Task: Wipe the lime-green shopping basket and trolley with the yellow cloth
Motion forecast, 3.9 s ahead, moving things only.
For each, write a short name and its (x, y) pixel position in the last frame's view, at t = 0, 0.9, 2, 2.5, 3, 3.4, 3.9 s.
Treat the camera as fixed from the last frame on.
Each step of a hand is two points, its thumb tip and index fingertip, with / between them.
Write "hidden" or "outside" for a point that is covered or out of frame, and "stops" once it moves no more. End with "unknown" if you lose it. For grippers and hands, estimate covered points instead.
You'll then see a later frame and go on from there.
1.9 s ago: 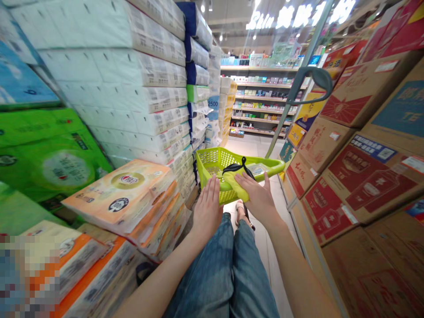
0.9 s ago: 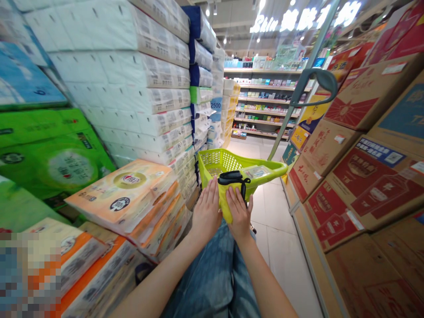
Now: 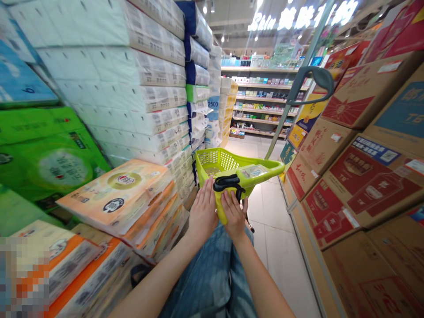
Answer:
yellow cloth with black trim: (227, 194) (266, 174) (276, 185) (265, 192) (256, 195) (246, 198) (249, 196)
lime-green shopping basket trolley: (225, 170) (227, 172) (230, 178) (231, 177) (230, 178) (229, 176) (230, 174)
left hand: (214, 206)/(217, 181) (225, 201)/(224, 179) (230, 212)/(235, 190) (227, 212)/(235, 191) (228, 212)/(235, 190) (227, 212)/(234, 190) (231, 213)/(234, 190)
right hand: (226, 207)/(223, 194) (269, 187)/(262, 169) (275, 201)/(276, 180) (258, 205)/(265, 191) (252, 210)/(253, 196) (242, 212)/(242, 197) (247, 210)/(249, 195)

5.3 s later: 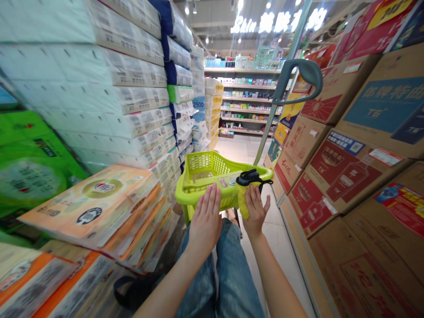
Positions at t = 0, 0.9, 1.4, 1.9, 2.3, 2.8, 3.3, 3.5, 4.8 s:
yellow cloth with black trim: (246, 189) (229, 196) (238, 192) (251, 180) (253, 177) (244, 179) (241, 180) (252, 178) (246, 180)
right hand: (246, 203)/(246, 189) (228, 211)/(226, 196) (233, 208)/(236, 192) (253, 193)/(246, 173) (257, 189)/(246, 174) (254, 190)/(239, 175) (250, 193)/(235, 177) (259, 189)/(247, 173) (248, 193)/(239, 175)

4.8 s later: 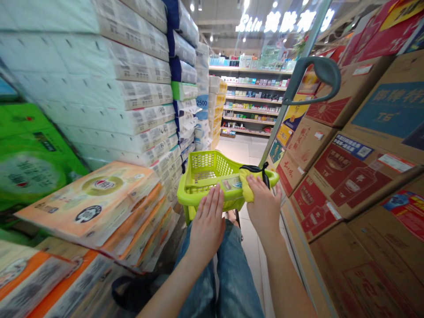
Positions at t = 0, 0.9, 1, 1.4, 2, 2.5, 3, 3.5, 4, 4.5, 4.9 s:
yellow cloth with black trim: (251, 182) (248, 186) (261, 183) (242, 192) (242, 197) (236, 198) (236, 195) (237, 197) (252, 190) (256, 189) (262, 188)
right hand: (253, 196)/(244, 177) (254, 200)/(247, 181) (263, 198)/(260, 178) (242, 210)/(241, 193) (241, 212)/(237, 202) (236, 215)/(232, 202) (233, 213)/(230, 197) (233, 214)/(232, 198) (245, 208)/(250, 191) (248, 205)/(254, 189) (254, 205)/(260, 189)

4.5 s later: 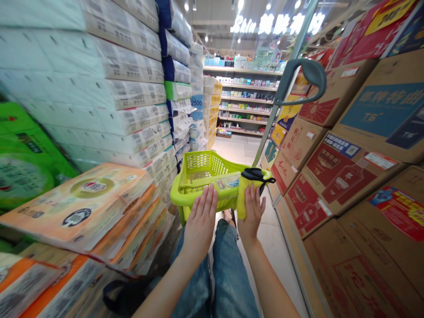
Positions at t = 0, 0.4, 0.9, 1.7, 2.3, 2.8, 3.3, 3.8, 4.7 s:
yellow cloth with black trim: (249, 188) (254, 188) (253, 187) (249, 190) (229, 196) (239, 192) (252, 188) (254, 186) (238, 191)
right hand: (241, 205)/(247, 188) (247, 204)/(252, 188) (247, 203)/(252, 188) (238, 207)/(245, 190) (225, 213)/(225, 196) (231, 209)/(235, 193) (243, 205)/(250, 189) (246, 201)/(253, 186) (237, 207)/(236, 195)

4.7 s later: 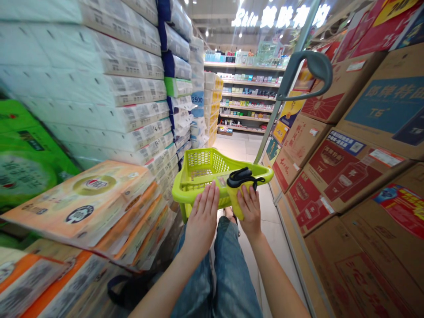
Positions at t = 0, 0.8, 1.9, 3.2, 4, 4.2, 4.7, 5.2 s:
yellow cloth with black trim: (239, 188) (247, 184) (242, 186) (246, 187) (233, 190) (242, 186) (238, 188) (233, 191)
right hand: (239, 204)/(238, 192) (238, 201)/(245, 187) (235, 204)/(240, 190) (240, 202)/(244, 190) (230, 208)/(231, 192) (240, 203)/(241, 189) (238, 206)/(236, 192) (232, 208)/(230, 194)

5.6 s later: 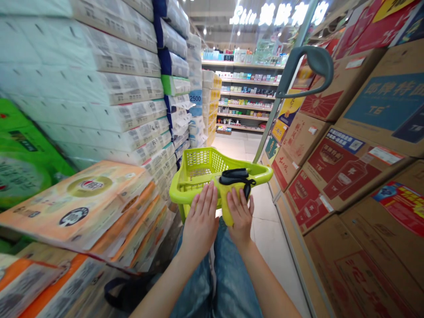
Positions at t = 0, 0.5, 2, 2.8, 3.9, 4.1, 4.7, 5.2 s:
yellow cloth with black trim: (232, 191) (236, 189) (248, 186) (236, 191) (237, 189) (256, 183) (238, 187) (229, 190)
left hand: (215, 213)/(216, 188) (218, 212)/(217, 187) (217, 216)/(217, 188) (217, 215)/(218, 188) (215, 218)/(217, 188) (217, 215)/(217, 188) (226, 214)/(218, 188) (232, 219)/(218, 188)
right hand: (230, 208)/(230, 193) (233, 206)/(234, 192) (241, 203)/(246, 188) (235, 207)/(232, 194) (238, 205)/(235, 191) (251, 200)/(257, 184) (235, 206)/(237, 189) (229, 212)/(227, 195)

